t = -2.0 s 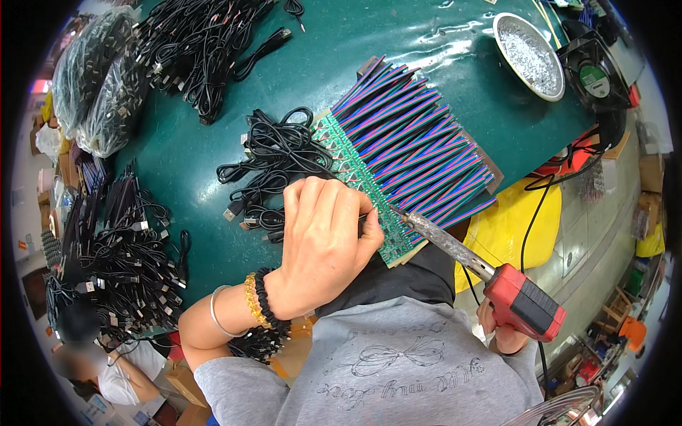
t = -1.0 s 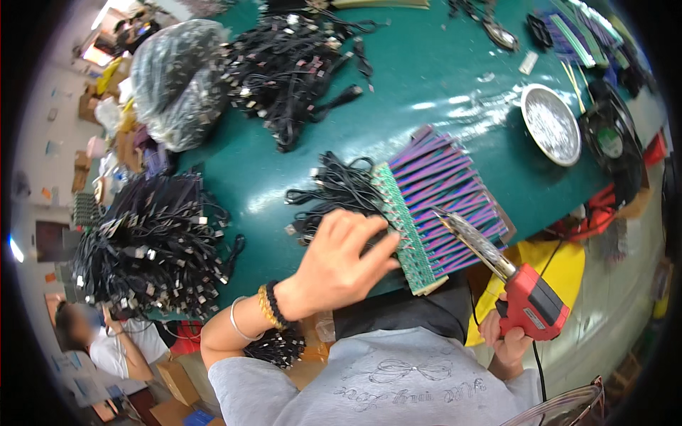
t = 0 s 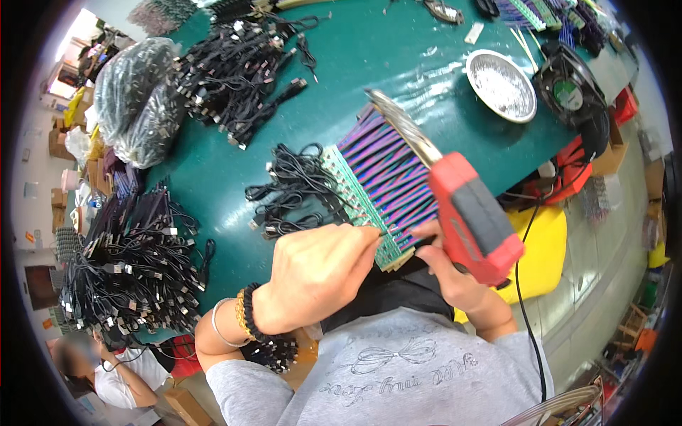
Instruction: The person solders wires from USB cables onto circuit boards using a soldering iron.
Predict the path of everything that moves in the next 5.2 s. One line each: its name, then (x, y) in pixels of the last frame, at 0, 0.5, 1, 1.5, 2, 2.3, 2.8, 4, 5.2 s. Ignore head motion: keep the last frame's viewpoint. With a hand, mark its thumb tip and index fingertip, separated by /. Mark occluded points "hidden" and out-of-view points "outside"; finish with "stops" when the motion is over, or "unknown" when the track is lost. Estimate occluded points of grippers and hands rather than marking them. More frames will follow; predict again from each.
red soldering gun: (456, 192) (466, 218) (507, 300) (502, 303) (508, 293) (509, 282) (507, 279) (504, 296) (506, 293)
black USB cable: (375, 236) (351, 246) (286, 250) (287, 252) (286, 251) (287, 252) (287, 248) hidden hidden
left hand: (372, 242)/(370, 239) (371, 260)/(367, 252) (364, 235)/(354, 231) (366, 234)/(356, 233) (366, 233)/(355, 230) (365, 239)/(355, 237) (366, 231)/(354, 230) (363, 228)/(352, 223) (362, 229)/(351, 223)
right hand: (418, 249)/(422, 224) (428, 280)/(423, 273) (502, 340)/(490, 339) (495, 335)/(498, 341) (485, 332)/(488, 338) (505, 335)/(484, 283) (502, 330)/(483, 276) (483, 333)/(499, 341) (488, 330)/(495, 337)

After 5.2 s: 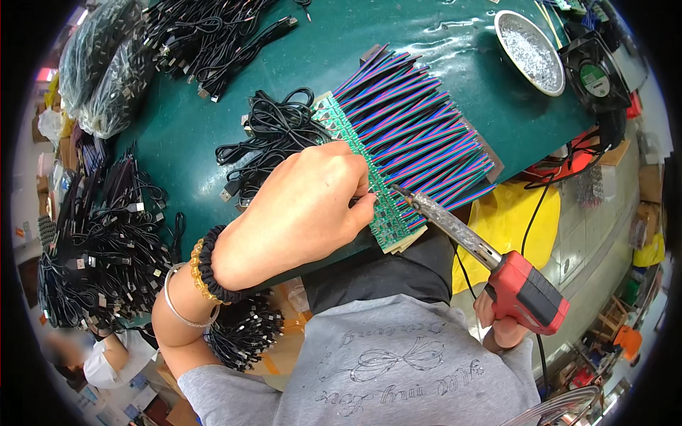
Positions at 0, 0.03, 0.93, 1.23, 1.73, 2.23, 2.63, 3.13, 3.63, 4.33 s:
red soldering gun: (510, 277) (512, 276) (527, 263) (526, 265) (525, 269) (516, 280) (504, 285) stops
left hand: (362, 201)/(348, 193) (362, 201)/(348, 194) (365, 207)/(355, 204) (360, 209)/(359, 202) (375, 201)/(363, 200) (371, 204)/(360, 202) (369, 207)/(365, 200) stops
right hand: (491, 316)/(496, 322) (489, 314)/(493, 319) (522, 323)/(492, 256) unknown

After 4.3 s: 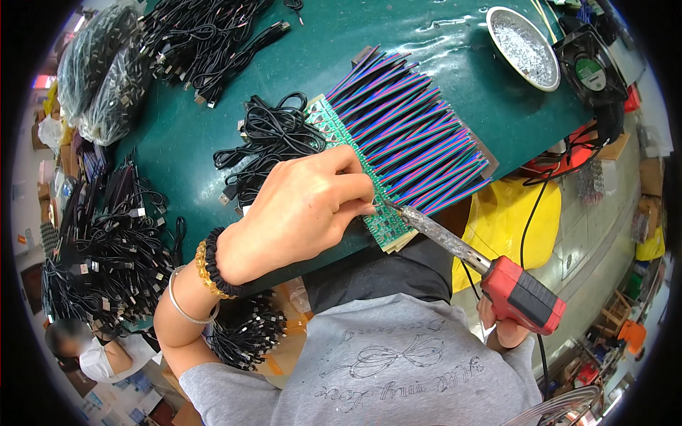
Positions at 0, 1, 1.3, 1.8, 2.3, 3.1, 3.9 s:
red soldering gun: (503, 281) (522, 211) (526, 206) (446, 157) (439, 165) (491, 196) (510, 289)
black USB cable: hidden (243, 35) (211, 37) (340, 250) (313, 253) (274, 256) (262, 243)
left hand: (360, 209)/(362, 200) (236, 43)/(231, 34) (199, 15)/(195, 15) (371, 230)/(365, 226) (395, 259)/(391, 253) (372, 251)/(370, 242) (364, 215)/(357, 212)
right hand: (488, 318)/(497, 323) (528, 275)/(496, 217) (528, 267)/(499, 214) (395, 237)/(402, 202) (413, 225)/(420, 227) (446, 258)/(451, 222) (503, 316)/(499, 327)

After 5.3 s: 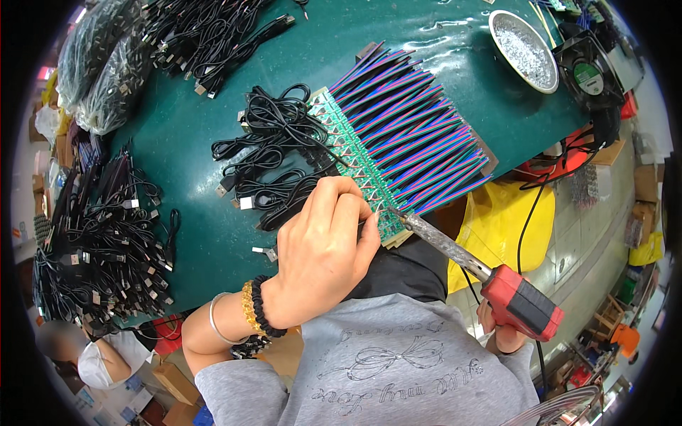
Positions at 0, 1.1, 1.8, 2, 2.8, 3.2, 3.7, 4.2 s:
red soldering gun: (503, 290) (496, 288) (513, 252) (525, 229) (491, 183) (447, 197) (452, 205) (525, 247)
black USB cable: (273, 252) (275, 254) (292, 257) stops
black USB cable: hidden hidden hidden hidden (380, 233) (396, 251) (367, 282) (363, 237)
left hand: (369, 218)/(362, 215) (369, 219)/(359, 216) (367, 218)/(356, 214) (275, 66)/(262, 54) (379, 230)/(376, 223) (388, 259)/(391, 256) (396, 264)/(387, 259) (372, 224)/(367, 224)
right hand: (495, 320)/(495, 328) (488, 317)/(490, 320) (516, 308)/(484, 297) (527, 292)/(497, 237) (433, 240)/(438, 225) (401, 259)/(405, 241) (396, 259)/(405, 236) (472, 295)/(468, 290)

